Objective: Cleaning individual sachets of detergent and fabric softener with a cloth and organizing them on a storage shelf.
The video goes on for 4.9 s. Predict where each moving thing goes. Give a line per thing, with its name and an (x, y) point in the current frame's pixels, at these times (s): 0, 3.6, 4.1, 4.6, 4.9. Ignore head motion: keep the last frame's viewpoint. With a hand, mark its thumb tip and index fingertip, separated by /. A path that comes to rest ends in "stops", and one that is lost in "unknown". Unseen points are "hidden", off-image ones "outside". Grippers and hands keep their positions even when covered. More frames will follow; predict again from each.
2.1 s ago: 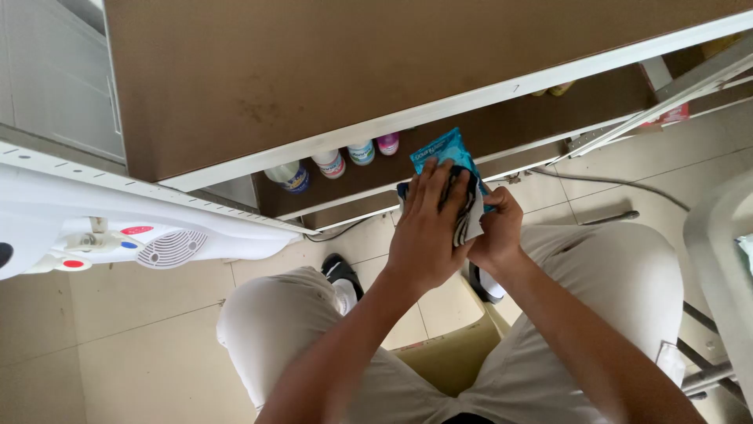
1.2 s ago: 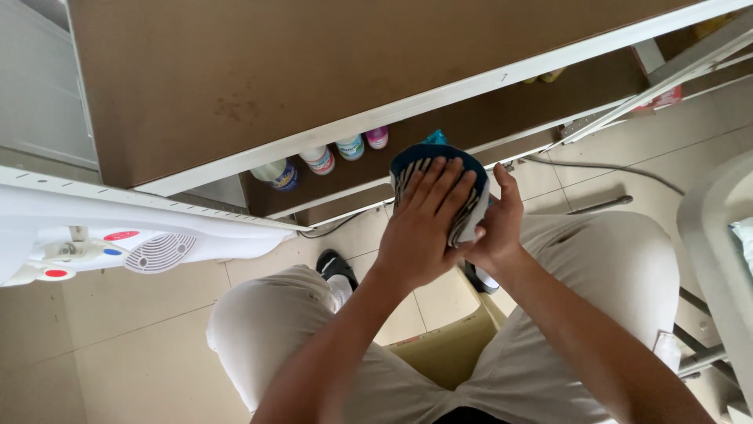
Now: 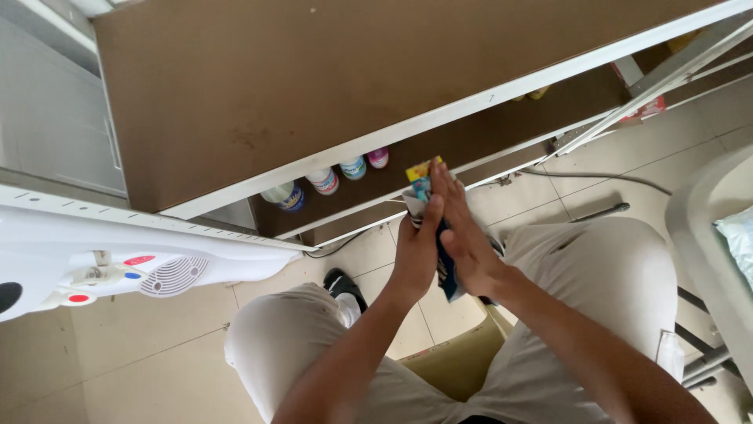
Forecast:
navy and white striped cloth: (442, 247) hidden hidden hidden (415, 219)
blue Downy sachet: hidden outside outside outside (564, 222)
right hand: (441, 233)/(434, 165) outside outside outside (578, 238)/(556, 216)

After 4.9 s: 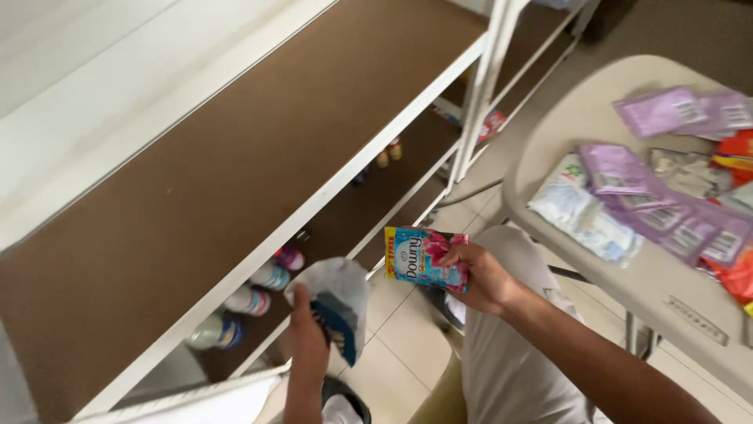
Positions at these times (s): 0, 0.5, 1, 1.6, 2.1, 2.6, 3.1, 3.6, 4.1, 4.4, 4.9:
navy and white striped cloth: (334, 304) (326, 289) (311, 286) (324, 284) (320, 288) (331, 290) (327, 295) (323, 293) (332, 294) stops
blue Downy sachet: (427, 258) (345, 295) (347, 295) (342, 284) (347, 290) (340, 275) (338, 272) (348, 275) stops
left hand: (297, 291)/(325, 297) (356, 312)/(334, 274) (357, 312)/(320, 267) (372, 304)/(335, 265) (366, 303)/(334, 266) (370, 312)/(351, 268) (359, 322)/(356, 280) (357, 325)/(356, 283) (366, 321)/(364, 281) stops
right hand: (446, 264)/(427, 253) (351, 284)/(357, 289) (359, 283)/(371, 287) (359, 279)/(313, 260) (359, 278)/(336, 276) (365, 229)/(314, 262) (365, 234)/(305, 256) (344, 252)/(337, 267) (348, 244)/(306, 260) (357, 246)/(314, 262) (357, 246)/(313, 264)

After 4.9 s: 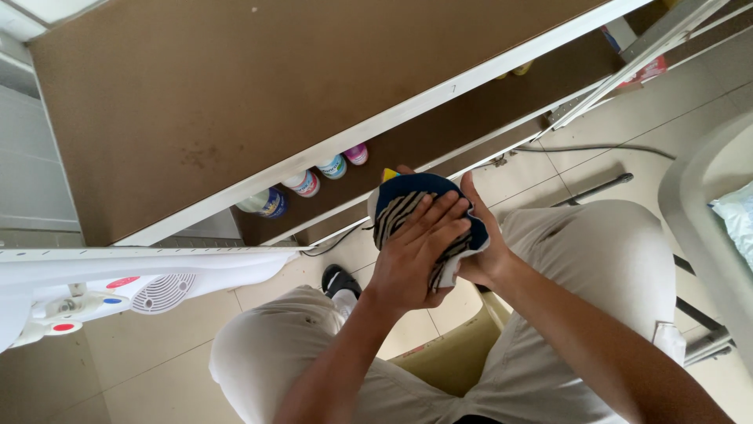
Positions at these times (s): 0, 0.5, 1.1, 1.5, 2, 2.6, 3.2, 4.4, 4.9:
navy and white striped cloth: (428, 221) (425, 220) (428, 228) (426, 232) (428, 218) (433, 230) (411, 220) (392, 206) (408, 209)
blue Downy sachet: (445, 203) (436, 194) (444, 192) (443, 193) (432, 188) (449, 183) (449, 186) (442, 209) (459, 231)
left hand: (459, 265)/(474, 221) (462, 265)/(477, 218) (462, 274)/(476, 226) (460, 276)/(473, 237) (468, 259)/(470, 203) (462, 280)/(474, 227) (444, 271)/(451, 216) (432, 241)/(429, 184) (454, 253)/(447, 185)
right hand: (468, 170)/(402, 171) (480, 155)/(412, 168) (493, 156)/(421, 154) (488, 155)/(419, 154) (485, 145)/(403, 169) (503, 157)/(449, 167) (500, 171)/(451, 170) (479, 196)/(435, 183) (469, 209)/(444, 204)

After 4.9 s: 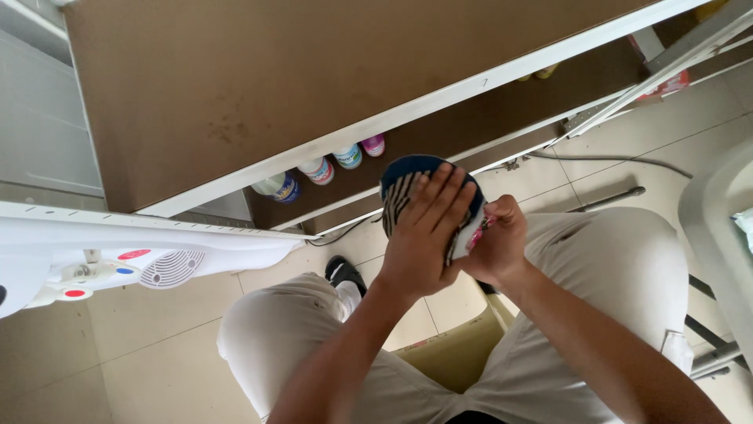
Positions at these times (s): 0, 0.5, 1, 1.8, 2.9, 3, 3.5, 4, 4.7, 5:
navy and white striped cloth: (431, 203) (426, 202) (402, 226) (404, 208) (390, 205) (388, 208) (373, 198) (442, 206) (441, 210) (422, 197)
blue Downy sachet: (476, 230) (473, 229) (483, 177) (462, 190) (446, 208) (442, 213) (438, 211) (445, 166) (441, 164) (478, 218)
left hand: (474, 250)/(472, 181) (470, 244)/(460, 174) (382, 188)/(389, 213) (390, 178)/(407, 174) (413, 190)/(401, 171) (403, 182)/(400, 175) (364, 167)/(367, 179) (476, 240)/(477, 190) (479, 251)/(486, 199) (464, 227)/(458, 172)
right hand: (488, 209)/(464, 202) (491, 216)/(459, 202) (548, 176)/(485, 146) (519, 183)/(475, 170) (488, 197)/(447, 188) (482, 200)/(441, 192) (483, 193)/(436, 184) (497, 192)/(482, 187) (502, 199)/(492, 199) (489, 207)/(467, 206)

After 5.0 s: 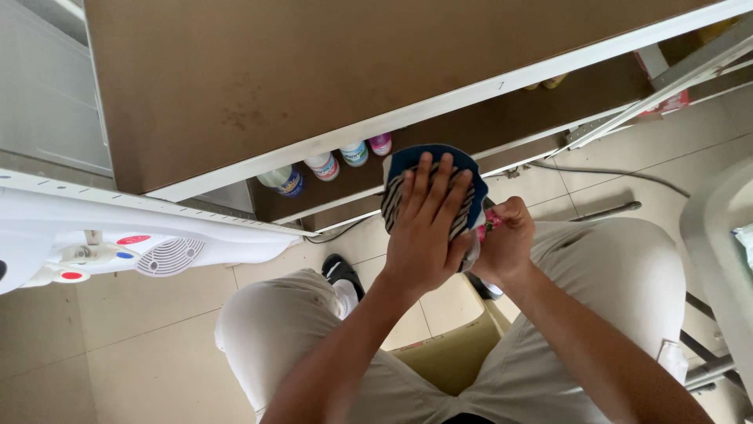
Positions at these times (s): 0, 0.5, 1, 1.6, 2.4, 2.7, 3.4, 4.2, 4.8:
navy and white striped cloth: (434, 196) (445, 202) (444, 205) (452, 212) (453, 209) (448, 204) (443, 203) (465, 222) (446, 198)
blue Downy sachet: (486, 220) (489, 205) (485, 208) (470, 179) (446, 163) (435, 158) (483, 179) (473, 181) (484, 228)
left hand: (474, 227)/(472, 173) (478, 238)/(481, 181) (478, 243)/(484, 187) (480, 261)/(500, 219) (483, 257)/(501, 212) (480, 251)/(496, 206) (478, 258)/(494, 209) (497, 277)/(514, 221) (481, 226)/(475, 171)
right hand: (497, 211)/(475, 208) (501, 206)/(455, 160) (501, 215)/(489, 213) (527, 162)/(469, 176) (532, 160)/(457, 172) (528, 158)/(449, 172) (550, 154)/(465, 161) (530, 171)/(468, 176) (508, 183)/(449, 183)

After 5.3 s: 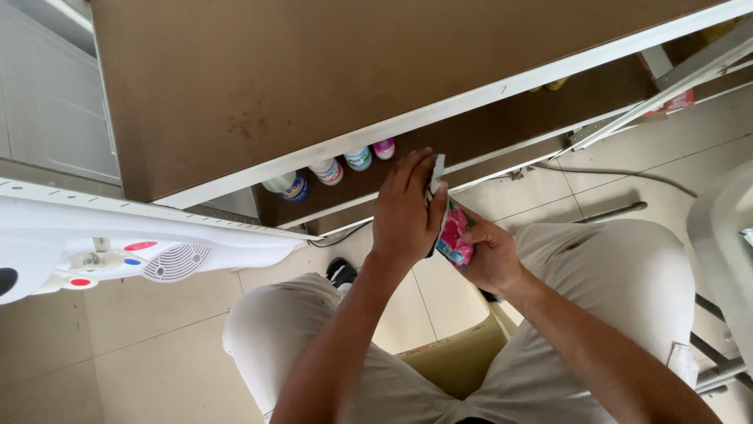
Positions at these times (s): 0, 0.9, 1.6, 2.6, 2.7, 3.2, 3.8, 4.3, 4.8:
navy and white striped cloth: (431, 198) (419, 221) (426, 227) (403, 229) (394, 219) (430, 233) (399, 212) (390, 214) (404, 237)
blue Downy sachet: (454, 231) (453, 212) (453, 224) (493, 183) (526, 201) (482, 237) (444, 203) (447, 215) (449, 225)
left hand: (445, 186)/(436, 158) (435, 186)/(425, 203) (446, 198)/(437, 195) (429, 204)/(417, 199) (408, 193)/(401, 185) (440, 216)/(444, 187) (397, 180)/(404, 178) (397, 186)/(401, 170) (417, 219)/(419, 202)
right hand: (464, 238)/(439, 210) (471, 203)/(453, 188) (452, 209)/(457, 209) (512, 158)/(511, 159) (526, 159)/(519, 158) (461, 218)/(438, 224) (488, 199)/(442, 186) (454, 215)/(450, 203) (450, 225)/(453, 228)

